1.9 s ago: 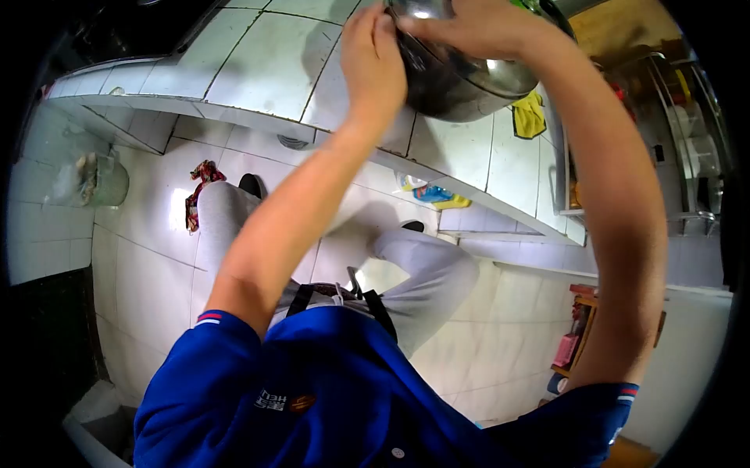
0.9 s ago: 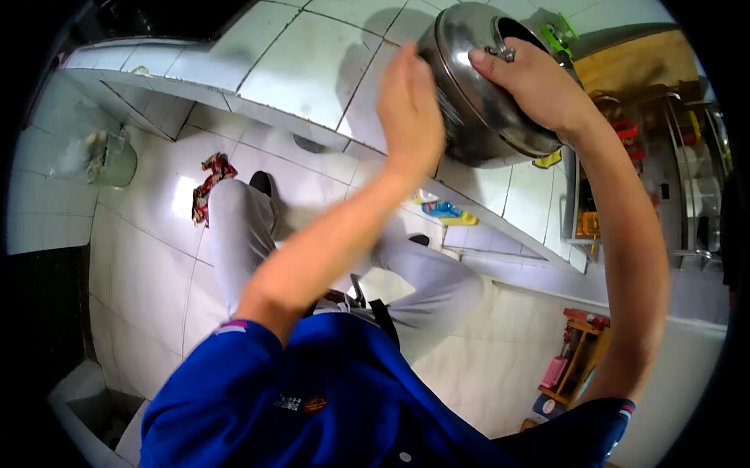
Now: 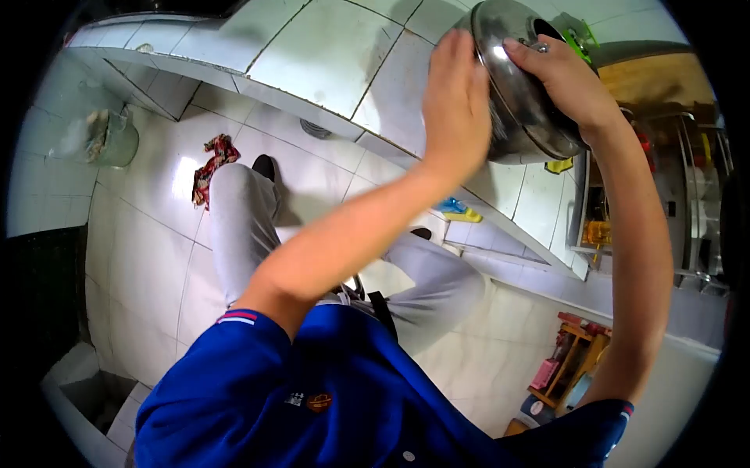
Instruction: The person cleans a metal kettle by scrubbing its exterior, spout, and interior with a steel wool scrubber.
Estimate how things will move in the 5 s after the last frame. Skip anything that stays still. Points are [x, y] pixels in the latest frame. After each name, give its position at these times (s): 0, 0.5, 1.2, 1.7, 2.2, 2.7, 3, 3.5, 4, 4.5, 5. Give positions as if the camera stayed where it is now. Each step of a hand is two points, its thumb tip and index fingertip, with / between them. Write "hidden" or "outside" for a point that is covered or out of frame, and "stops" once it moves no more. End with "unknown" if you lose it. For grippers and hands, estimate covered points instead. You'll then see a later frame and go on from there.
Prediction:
stainless steel kettle: [518, 84] [517, 78] [554, 109] [547, 85] [581, 70] [594, 103] [603, 108] [627, 152] [633, 240] [616, 31] [613, 8]
steel wool scrubber: [470, 107] [465, 100] hidden hidden [467, 194] [485, 197] [499, 196] [497, 219] [453, 169] [345, 60] [365, 88]
left hand: [483, 65]/[461, 33] [448, 44]/[439, 30] [394, 90]/[396, 79] [443, 130]/[454, 125] [468, 144]/[484, 140] [496, 159]/[512, 148] [512, 160]/[527, 150] [517, 181]/[533, 181] [466, 125]/[493, 110] [331, 6]/outside [356, 42]/[379, 23]
right hand: [505, 37]/[506, 62] [501, 51]/[517, 54] [470, 227]/[494, 233] [477, 228]/[500, 228] [576, 245]/[577, 236] [580, 237]/[581, 219] [583, 254]/[581, 228] [630, 292]/[629, 263] [691, 318]/[650, 219] unknown

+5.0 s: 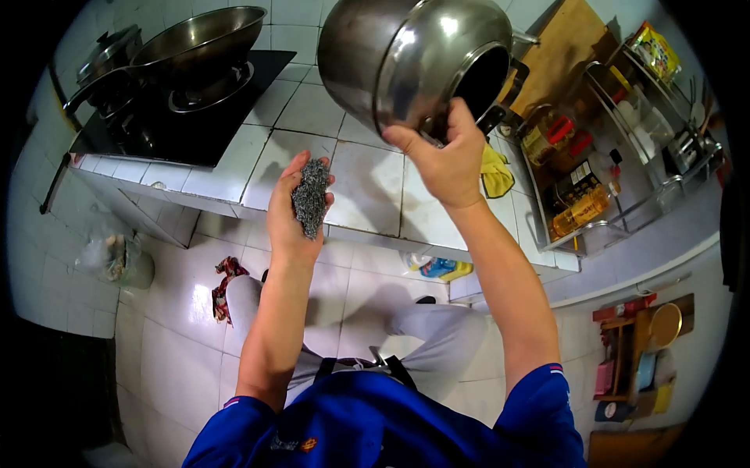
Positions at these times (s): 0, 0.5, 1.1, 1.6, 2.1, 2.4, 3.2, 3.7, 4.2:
stainless steel kettle: [416, 64] [428, 79] [492, 92] [410, 120] [415, 155] stops
steel wool scrubber: [309, 197] [332, 199] [353, 206] [317, 200] [372, 190] [370, 169] [374, 157] [398, 190] [414, 197]
left hand: [294, 172]/[307, 153] [319, 174]/[328, 158] [340, 183]/[350, 167] [300, 180]/[311, 159] [366, 177]/[347, 150] [364, 144]/[351, 125] [363, 132]/[355, 119] [366, 147]/[365, 143] [400, 176]/[391, 154]
right hand: [387, 134]/[416, 113] [412, 160]/[424, 155] [496, 161]/[495, 149] [449, 89]/[449, 79] [386, 127]/[414, 123] [377, 131]/[405, 130] [422, 169]/[404, 128] [418, 169]/[391, 135] [412, 157]/[398, 137]

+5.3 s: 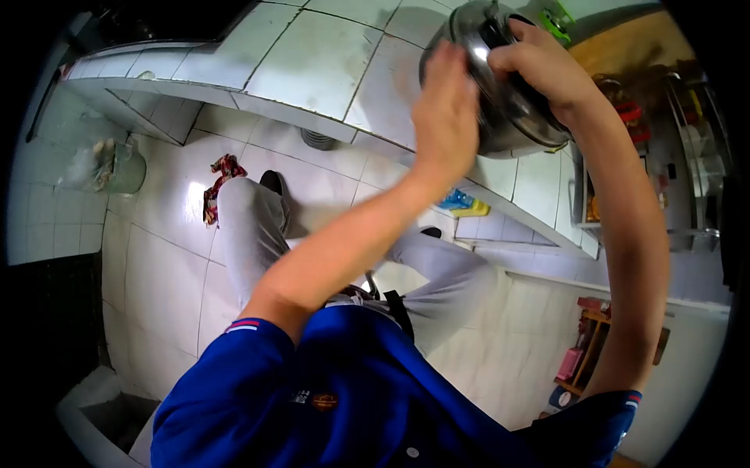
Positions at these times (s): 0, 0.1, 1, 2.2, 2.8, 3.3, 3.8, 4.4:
stainless steel kettle: [502, 84] [497, 81] [490, 74] [464, 76] [466, 79] [470, 73] stops
steel wool scrubber: hidden hidden [446, 123] [439, 125] hidden hidden [440, 119] [432, 105]
left hand: [466, 80]/[459, 52] [450, 73]/[442, 49] [438, 89]/[425, 49] [410, 80]/[402, 61] [389, 47]/[385, 36] [403, 60]/[396, 44] [410, 65]/[408, 53] [400, 36]/[400, 24]
right hand: [497, 63]/[494, 51] [498, 65]/[493, 52] [577, 71]/[548, 44] [510, 119]/[487, 44] [505, 105]/[475, 45] [506, 95]/[476, 38] stops

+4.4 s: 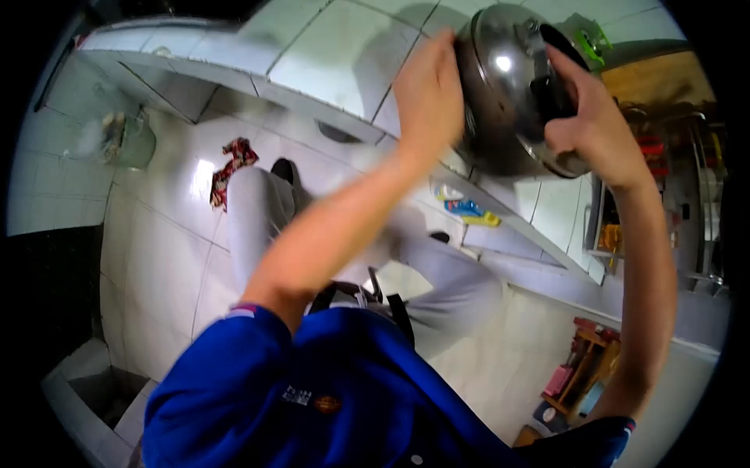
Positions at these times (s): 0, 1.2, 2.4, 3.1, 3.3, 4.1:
stainless steel kettle: [518, 91] [515, 118] [529, 98] [535, 99] stops
steel wool scrubber: [468, 119] hidden hidden [482, 49] [492, 65] [490, 52]
left hand: [445, 42]/[444, 28] [444, 25]/[446, 38] [470, 42]/[454, 35] [499, 62]/[473, 25] [501, 64]/[481, 36] [490, 52]/[478, 29]
right hand: [554, 127]/[525, 59] [545, 133]/[504, 64] [544, 117]/[550, 57] [532, 101]/[539, 48] [536, 99]/[534, 59] [537, 89]/[536, 57]

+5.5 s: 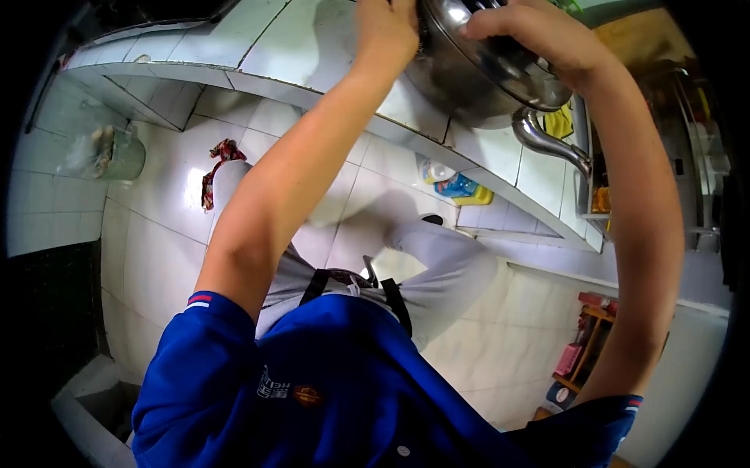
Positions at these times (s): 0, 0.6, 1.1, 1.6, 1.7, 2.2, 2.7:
stainless steel kettle: [486, 58] [482, 63] [485, 63] [494, 60] [503, 56] [492, 56] [500, 52]
steel wool scrubber: hidden [419, 30] [422, 34] [432, 18] [434, 15] hidden hidden
left hand: outside outside outside outside [454, 4]/outside outside [464, 5]/outside
right hand: [467, 23]/[473, 17] outside [561, 31]/[600, 26] [493, 14]/[519, 41] [495, 13]/[517, 44] [489, 18]/[513, 47] [491, 8]/[510, 43]

